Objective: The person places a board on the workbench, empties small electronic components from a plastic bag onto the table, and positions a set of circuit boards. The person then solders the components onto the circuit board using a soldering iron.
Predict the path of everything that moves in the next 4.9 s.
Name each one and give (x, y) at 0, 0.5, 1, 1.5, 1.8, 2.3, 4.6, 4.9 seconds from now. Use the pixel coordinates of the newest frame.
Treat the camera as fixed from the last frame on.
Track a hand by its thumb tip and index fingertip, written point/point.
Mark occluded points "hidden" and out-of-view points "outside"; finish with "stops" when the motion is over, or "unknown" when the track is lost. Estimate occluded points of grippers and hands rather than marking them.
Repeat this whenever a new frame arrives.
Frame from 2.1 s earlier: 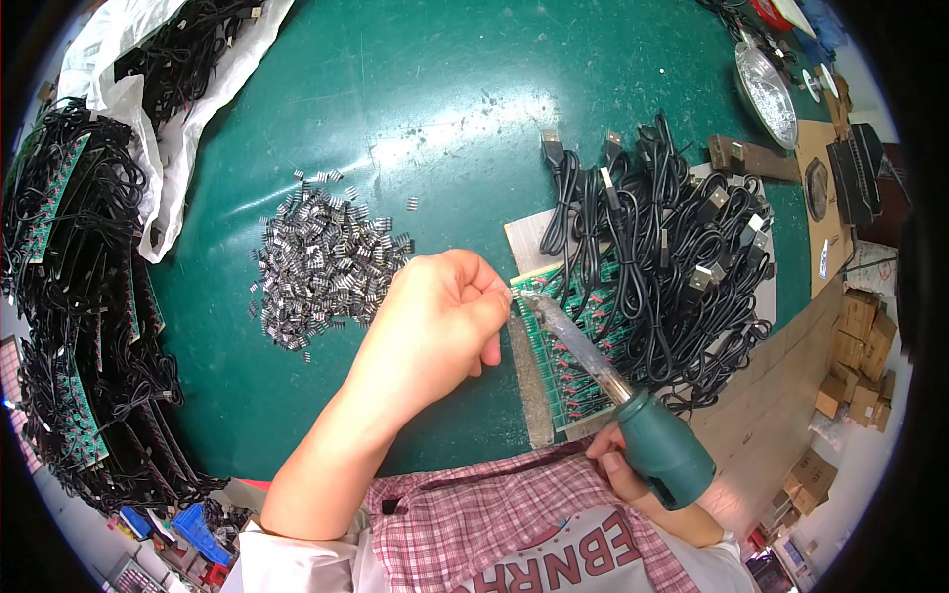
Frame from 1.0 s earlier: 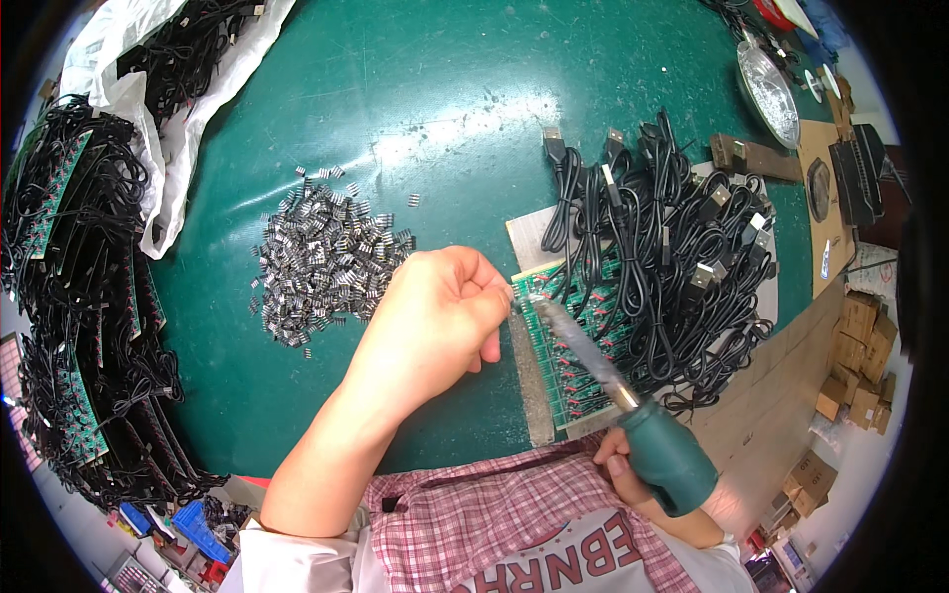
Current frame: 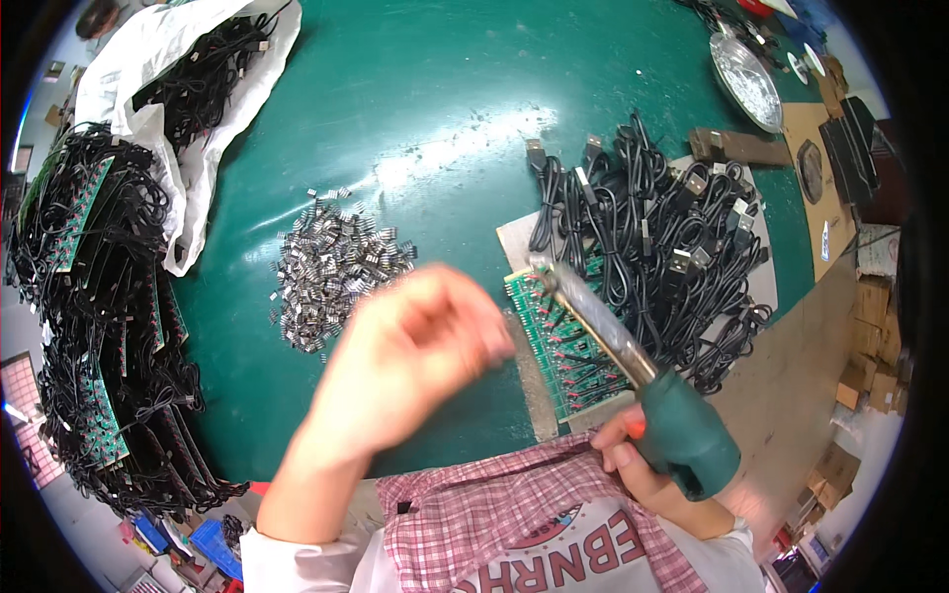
green soldering iron gun: (661, 393) (604, 348) (654, 397) (643, 414) (634, 412) (636, 412) (742, 100) (875, 241)
small metal-pinned component: (504, 344) (565, 430) (509, 315) (516, 307) (516, 307) (516, 307) hidden hidden
small metal-pinned component: hidden hidden hidden hidden hidden hidden (453, 324) (515, 380)
left hand: (490, 329)/(485, 318) (550, 445)/(556, 433) (494, 322)/(501, 336) (501, 307)/(504, 329) (508, 306)/(505, 323) (508, 306)/(504, 324) (449, 320)/(452, 308) (506, 377)/(507, 364)
right hand: (604, 448)/(604, 433) (569, 439)/(575, 413) (595, 465)/(592, 438) (601, 460)/(598, 442) (600, 460)/(598, 434) (599, 458)/(605, 431) (758, 139)/(767, 97) (796, 308)/(801, 270)

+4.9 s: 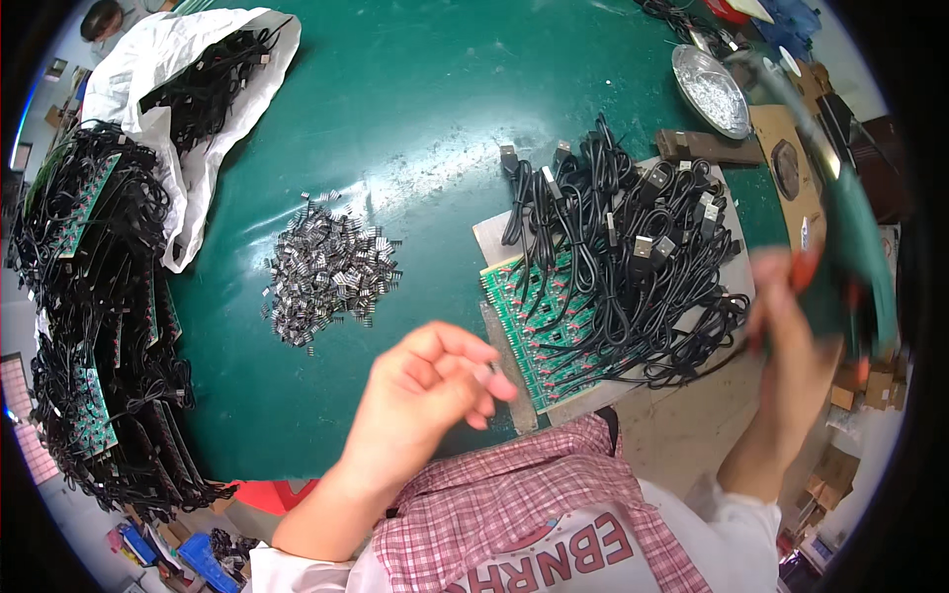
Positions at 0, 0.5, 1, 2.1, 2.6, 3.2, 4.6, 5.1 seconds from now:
green soldering iron gun: (845, 215) (582, 336) (642, 374) (613, 422) (628, 415) (624, 418) (629, 412) (607, 375)
small metal-pinned component: (492, 368) (543, 422) (494, 326) (496, 315) (495, 315) (496, 317) hidden hidden
left hand: (483, 364)/(485, 354) (535, 428)/(535, 418) (484, 328)/(487, 341) (480, 320)/(483, 336) (479, 321)/(481, 336) (489, 314)/(485, 329) (378, 295)/(385, 268) (524, 428)/(529, 409)
right hand: (768, 288)/(772, 254) (550, 440)/(559, 402) (593, 438)/(593, 423) (592, 444)/(594, 434) (586, 455)/(583, 440) (583, 462)/(582, 442) (591, 454)/(588, 445) (560, 449)/(563, 414)

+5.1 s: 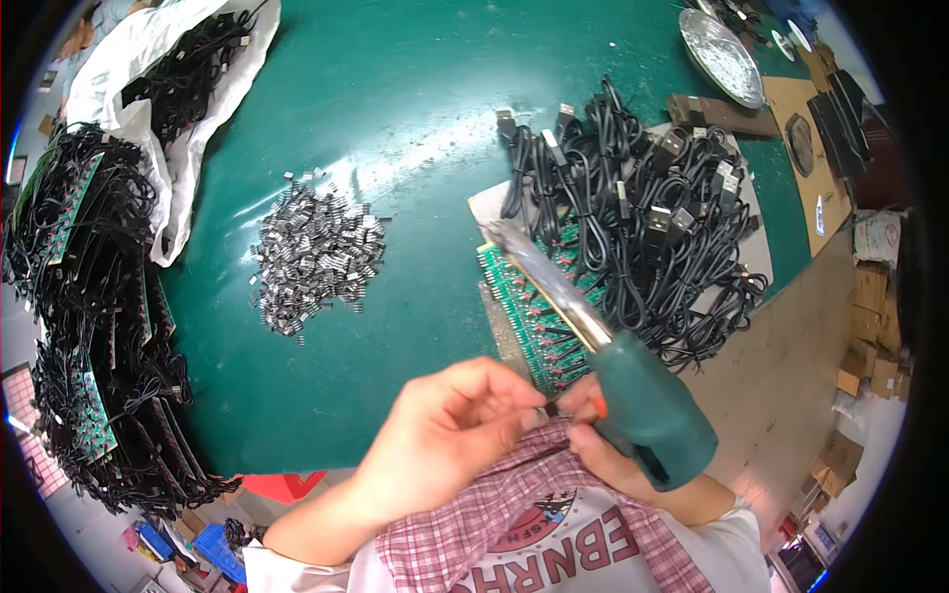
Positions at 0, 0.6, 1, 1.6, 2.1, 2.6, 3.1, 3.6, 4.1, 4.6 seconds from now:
green soldering iron gun: (618, 360) (617, 346) (641, 404) (647, 409) (629, 412) (654, 412) (642, 406) (635, 412) (645, 407) (597, 351)
small metal-pinned component: (547, 411) (522, 371) (504, 315) (506, 314) (506, 315) (507, 315) hidden hidden hidden hidden
small metal-pinned component: hidden hidden hidden hidden hidden hidden hidden hidden (476, 364) (558, 429)
left hand: (529, 421)/(534, 401) (505, 378)/(513, 381) (497, 309)/(496, 326) (499, 309)/(495, 325) unknown
right hand: (567, 441)/(571, 403) (570, 435)/(571, 418) (601, 457)/(601, 430) (592, 464)/(594, 439) (602, 446)/(606, 437) (607, 459)/(610, 439) (604, 455)/(609, 432) (597, 457)/(601, 436) (601, 454)/(601, 423) (558, 461)/(555, 419)

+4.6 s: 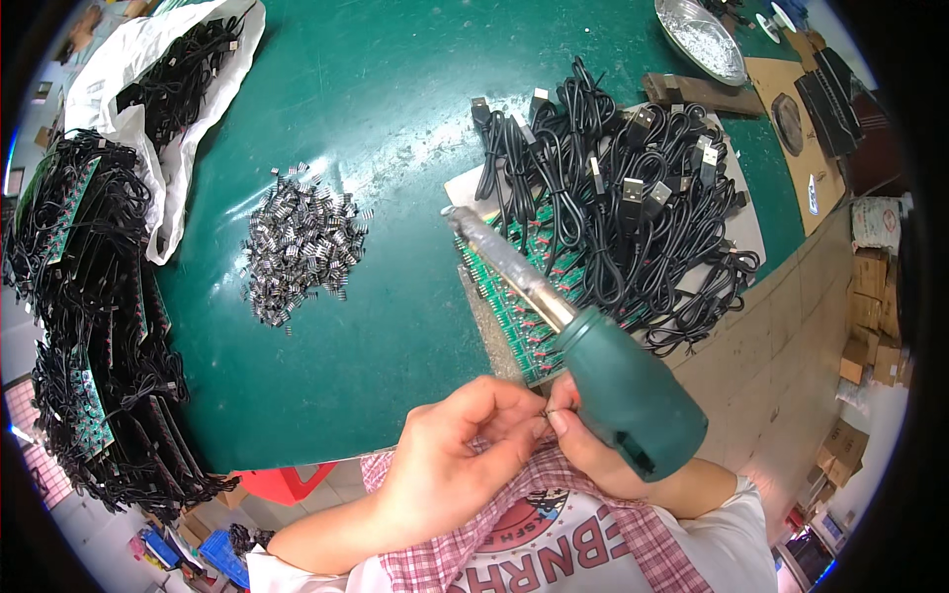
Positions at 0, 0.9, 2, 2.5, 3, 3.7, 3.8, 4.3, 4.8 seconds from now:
green soldering iron gun: (584, 335) (521, 357) (626, 404) (635, 408) (630, 412) (855, 236) (838, 159) (854, 232) (582, 329)
small metal-pinned component: (546, 415) (525, 419) (493, 311) (493, 311) (494, 311) hidden hidden hidden hidden
left hand: (531, 427)/(530, 414) (499, 425)/(503, 416) (487, 306)/(484, 323) (484, 307)/(484, 324) (486, 307)/(484, 323) (483, 307)/(484, 319) (482, 306)/(485, 320) (361, 237)/(361, 232) (526, 409)/(535, 397)
right hand: (548, 449)/(543, 405) (531, 442)/(531, 393) (601, 440)/(603, 432) (590, 457)/(594, 436) (607, 443)/(608, 444) (800, 259)/(809, 236) (791, 163)/(793, 151) (799, 279)/(811, 237) (545, 428)/(553, 388)

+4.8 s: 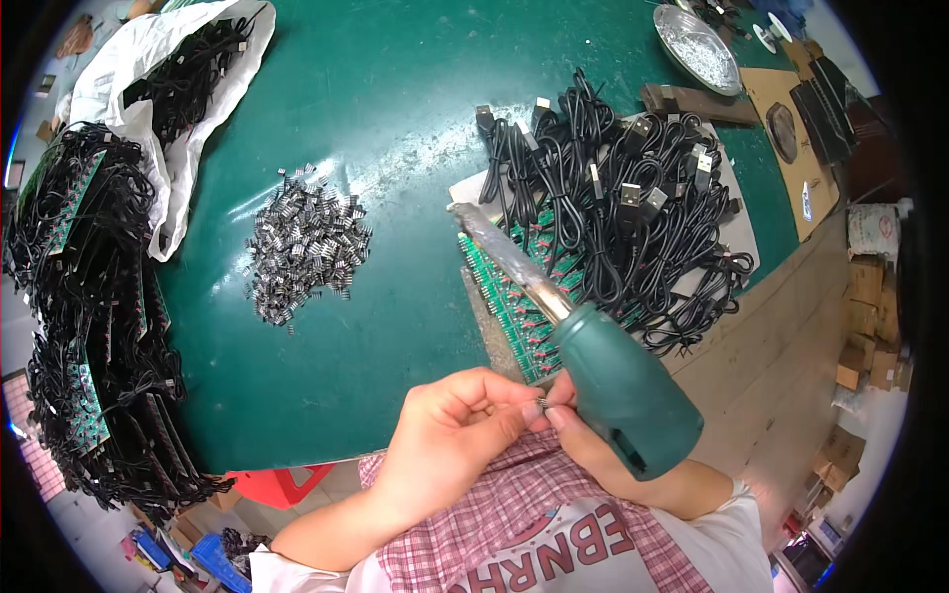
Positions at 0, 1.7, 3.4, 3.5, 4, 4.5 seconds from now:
green soldering iron gun: (581, 331) (624, 418) (637, 421) (636, 421) (642, 410) (638, 409)
small metal-pinned component: (543, 405) (498, 325) (500, 325) (501, 325) hidden hidden
left hand: (526, 408)/(536, 397) (492, 327)/(488, 341) (495, 324)/(489, 340) (495, 323)/(489, 342) (472, 328)/(468, 340) (346, 223)/(348, 215)
right hand: (545, 428)/(553, 388) (606, 443)/(607, 440) (601, 464)/(604, 445) (605, 454)/(608, 445) (611, 446)/(611, 434) (599, 451)/(597, 437)

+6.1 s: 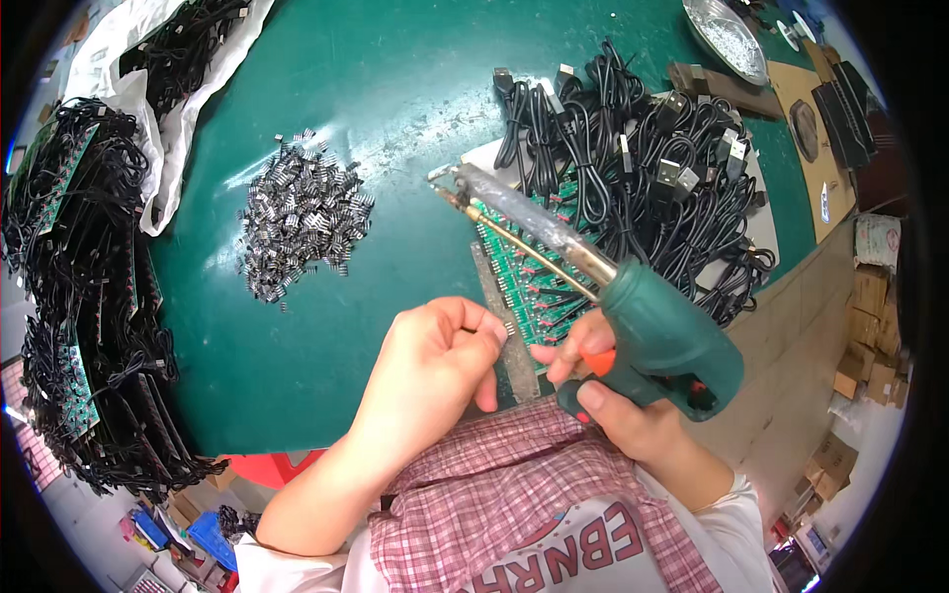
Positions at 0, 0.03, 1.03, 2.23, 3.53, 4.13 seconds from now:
green soldering iron gun: (626, 294) (630, 291) (637, 418) (656, 424) (644, 397) (650, 370)
left hand: (491, 336)/(496, 346) (495, 331)/(499, 345) (506, 317)/(500, 330) (507, 316)/(500, 332) (249, 144)/(250, 139) (330, 252)/(339, 255)
right hand: (580, 399)/(587, 338) (579, 398)/(584, 337) (611, 450)/(613, 442) (612, 471)/(616, 453) (593, 448)/(593, 430) (584, 435)/(586, 409)

